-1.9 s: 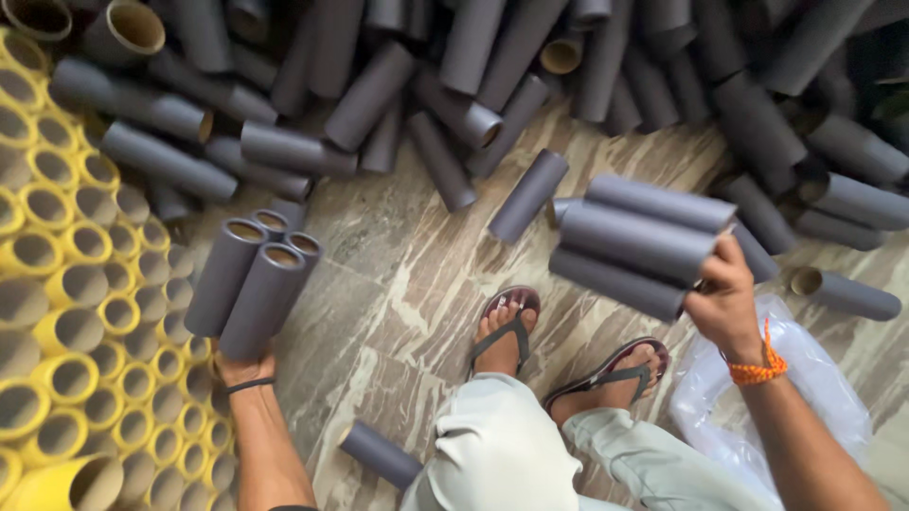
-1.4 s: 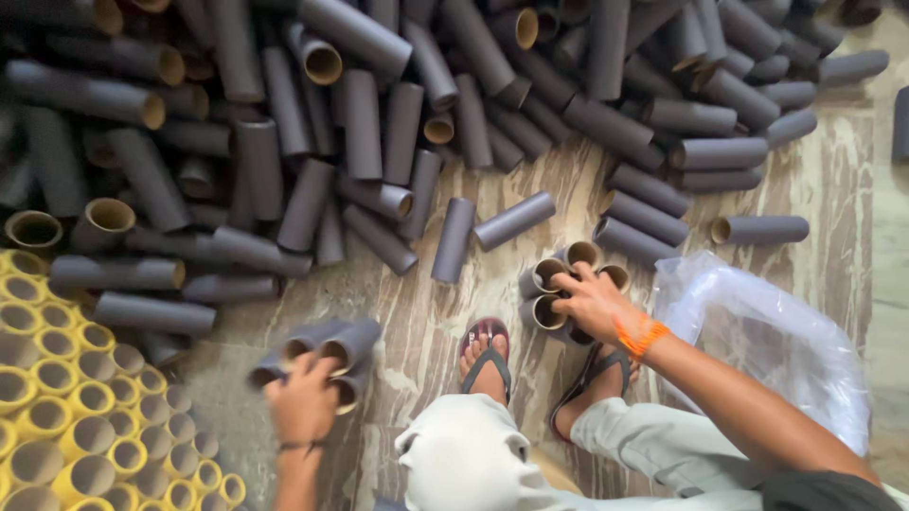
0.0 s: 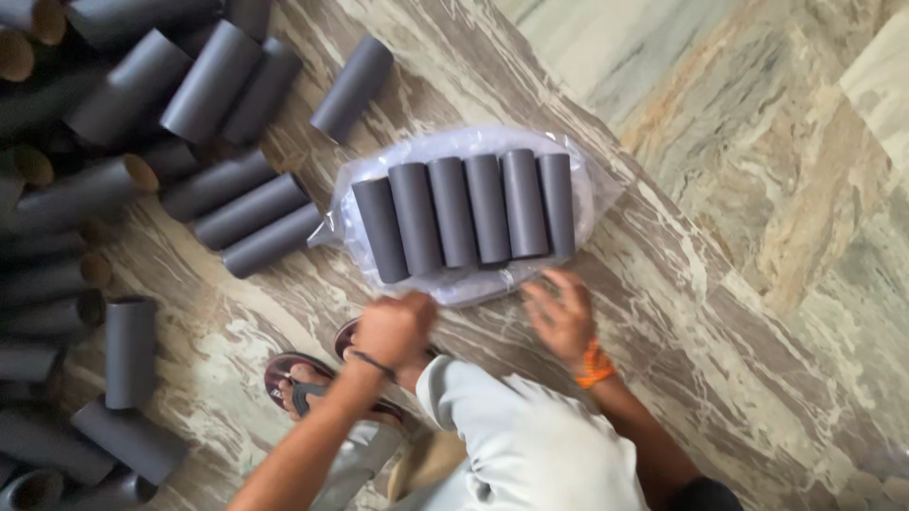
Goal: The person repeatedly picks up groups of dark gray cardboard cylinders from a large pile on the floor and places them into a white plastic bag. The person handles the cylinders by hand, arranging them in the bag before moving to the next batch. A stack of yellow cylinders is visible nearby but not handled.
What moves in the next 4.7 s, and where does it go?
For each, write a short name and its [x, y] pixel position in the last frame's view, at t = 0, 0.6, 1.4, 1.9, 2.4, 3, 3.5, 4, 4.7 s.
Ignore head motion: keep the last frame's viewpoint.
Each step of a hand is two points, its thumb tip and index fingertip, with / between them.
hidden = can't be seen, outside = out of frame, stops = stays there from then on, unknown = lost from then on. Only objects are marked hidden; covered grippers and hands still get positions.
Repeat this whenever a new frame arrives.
translucent white plastic bag: [466, 213] [495, 219] [471, 194] [464, 231] [488, 223] [484, 231] [460, 225] [466, 227] [474, 219]
left hand: [430, 297]/[423, 285] [408, 198]/[385, 186] [386, 182]/[365, 175] [379, 263]/[342, 237] [380, 269]/[353, 209] [387, 254]/[373, 221] [345, 258]/[328, 229] [354, 262]/[337, 240] [367, 276]/[348, 254]
right hand: [530, 292]/[531, 275] [588, 173]/[593, 176] [574, 174]/[601, 173] [559, 250]/[569, 236] [586, 223]/[604, 194] [523, 235]/[548, 186] [487, 230]/[513, 175] [480, 239]/[498, 186] [527, 260]/[521, 200]

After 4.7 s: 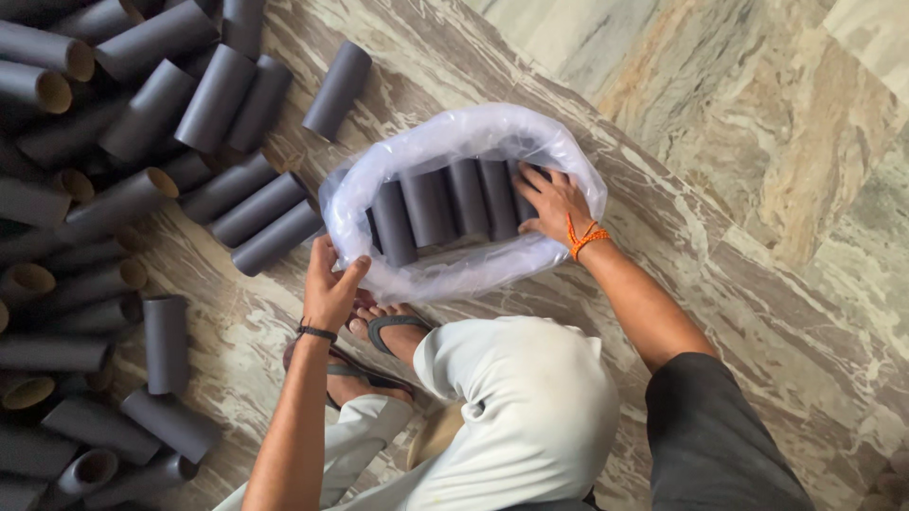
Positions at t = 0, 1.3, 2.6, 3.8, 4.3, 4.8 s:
translucent white plastic bag: [463, 202] [430, 195] stops
bunch of dark gray cardboard cylinders: hidden hidden [236, 320] [102, 463] [277, 469] [238, 491]
bunch of dark gray cardboard cylinders: hidden hidden [298, 206] [117, 317] [125, 318] [131, 355]
left hand: [365, 261]/[347, 243] [458, 257]/[458, 225] [248, 368]/[228, 351] [151, 457]/[145, 447] [296, 491]/[293, 478] outside/[256, 502]
right hand: [523, 240]/[511, 182] [511, 244]/[495, 194] [280, 173]/[278, 159] [157, 291]/[143, 307] [175, 320]/[153, 302] [185, 356]/[150, 350]

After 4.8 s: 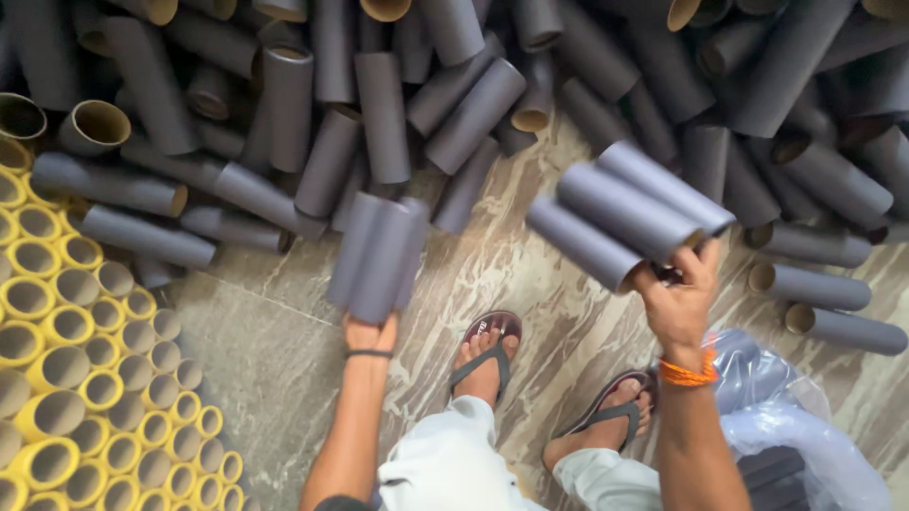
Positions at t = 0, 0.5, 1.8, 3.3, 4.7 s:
translucent white plastic bag: [788, 433] [788, 433] [788, 433] [843, 467] [843, 411]
bunch of dark gray cardboard cylinders: [378, 255] [374, 201] outside hidden hidden
bunch of dark gray cardboard cylinders: [628, 213] [611, 273] outside hidden hidden
left hand: [365, 289]/[367, 275] [372, 268]/[364, 254] outside [874, 393]/[892, 368] [820, 378]/[812, 328]
right hand: [630, 270]/[650, 246] [606, 304]/[594, 279] outside outside [851, 503]/outside

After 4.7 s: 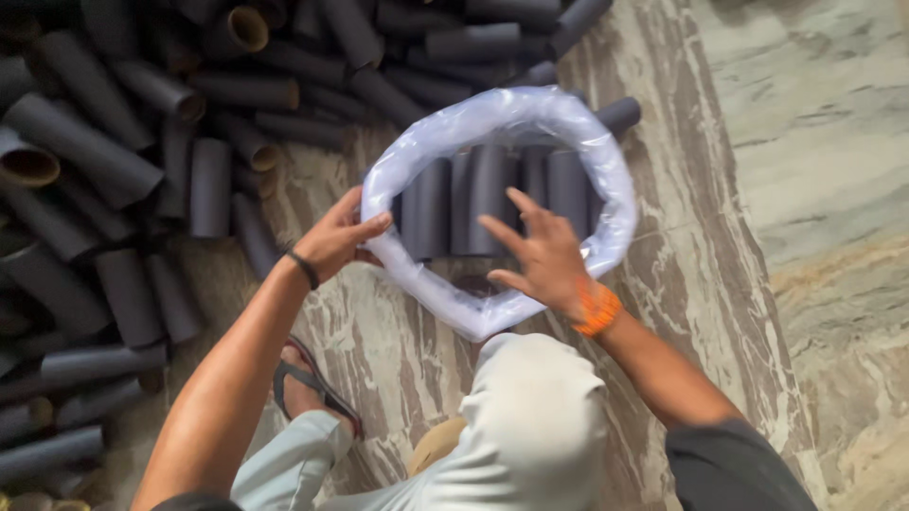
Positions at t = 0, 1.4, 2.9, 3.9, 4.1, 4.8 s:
translucent white plastic bag: [497, 210] [463, 224] [311, 187] stops
bunch of dark gray cardboard cylinders: hidden hidden hidden [179, 313] [177, 322] [198, 336]
bunch of dark gray cardboard cylinders: hidden hidden [291, 245] [251, 154] [288, 163] [306, 188]
left hand: [384, 217]/[382, 189] [310, 201]/[308, 181] [314, 460]/[282, 462] [188, 340]/[170, 341] [187, 356]/[176, 352] [229, 358]/[216, 357]
right hand: [509, 267]/[496, 221] [620, 223]/[626, 193] [303, 235]/[300, 240] [282, 160]/[267, 171] [304, 181]/[293, 181] [335, 203]/[323, 201]

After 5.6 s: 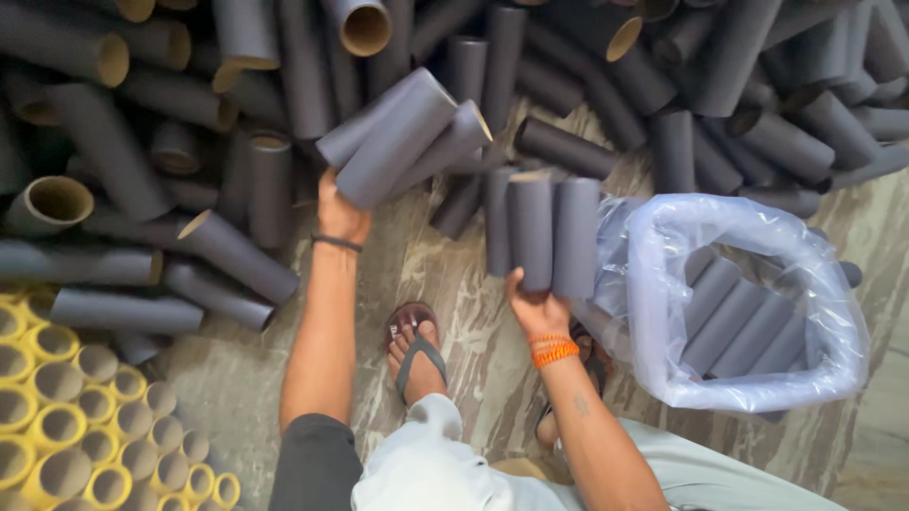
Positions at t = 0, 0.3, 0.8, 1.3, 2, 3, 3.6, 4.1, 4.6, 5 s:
translucent white plastic bag: [739, 301] [739, 301] [739, 301] [739, 301] [739, 301] [689, 309] [726, 342] [753, 356] [794, 363] [867, 404]
bunch of dark gray cardboard cylinders: [402, 139] [454, 148] [427, 137] [365, 277] outside hidden hidden hidden hidden hidden
bunch of dark gray cardboard cylinders: [540, 231] [573, 196] [532, 182] [526, 255] outside hidden hidden hidden hidden hidden
left hand: [335, 170]/[352, 149] [402, 162]/[408, 149] [427, 203]/[416, 189] [378, 294]/[379, 278] [840, 495]/[905, 480] [721, 255]/[690, 223] [689, 350]/[694, 304] [746, 364]/[736, 330] [793, 344]/[789, 312] [866, 329]/[843, 309]
right hand: [563, 264]/[546, 252] [581, 231]/[569, 214] [533, 226]/[533, 212] [537, 287]/[523, 271] outside [858, 391]/[837, 390] [846, 466]/[871, 461] [866, 488]/[855, 472] outside outside

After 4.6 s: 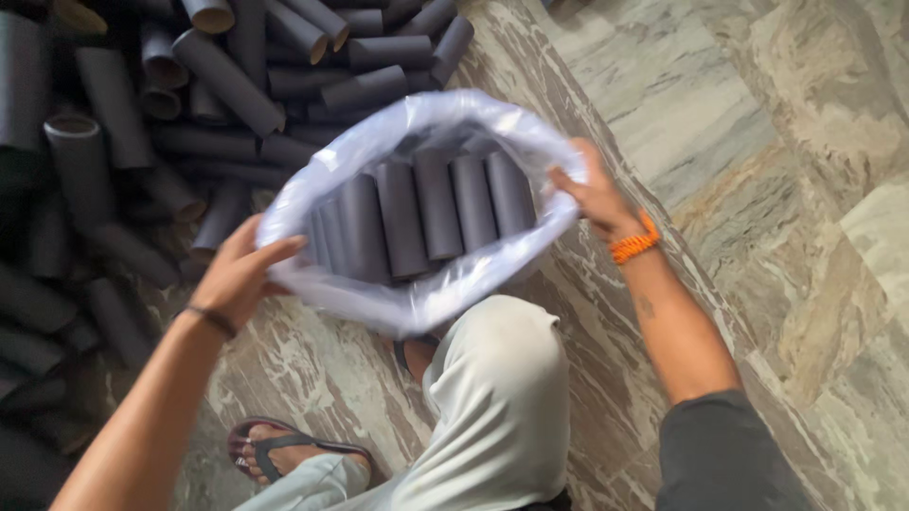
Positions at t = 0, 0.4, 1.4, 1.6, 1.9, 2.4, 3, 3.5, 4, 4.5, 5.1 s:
translucent white plastic bag: [423, 210] [459, 190] [445, 205] [464, 198] [441, 196] [461, 187] [328, 228] stops
bunch of dark gray cardboard cylinders: hidden hidden hidden hidden hidden hidden outside outside [184, 474] [200, 440] outside
bunch of dark gray cardboard cylinders: hidden hidden hidden hidden hidden hidden [123, 348] [36, 369] [199, 366] [284, 357] [104, 318]
left hand: [286, 240]/[281, 223] [257, 206]/[262, 202] [315, 200]/[312, 176] [338, 204]/[332, 175] [306, 198]/[298, 164] [295, 250]/[266, 205] outside/[124, 495] outside [192, 497]/[186, 486] [210, 479]/[210, 472] outside
right hand: [561, 173]/[568, 152] [671, 143]/[663, 129] [349, 276]/[325, 255] [341, 246]/[317, 215] [446, 256]/[419, 214] [376, 197]/[377, 191] [188, 377]/[127, 334] [63, 350]/[49, 320] [236, 344]/[219, 329] [294, 346]/[290, 356] [135, 306]/[125, 290]

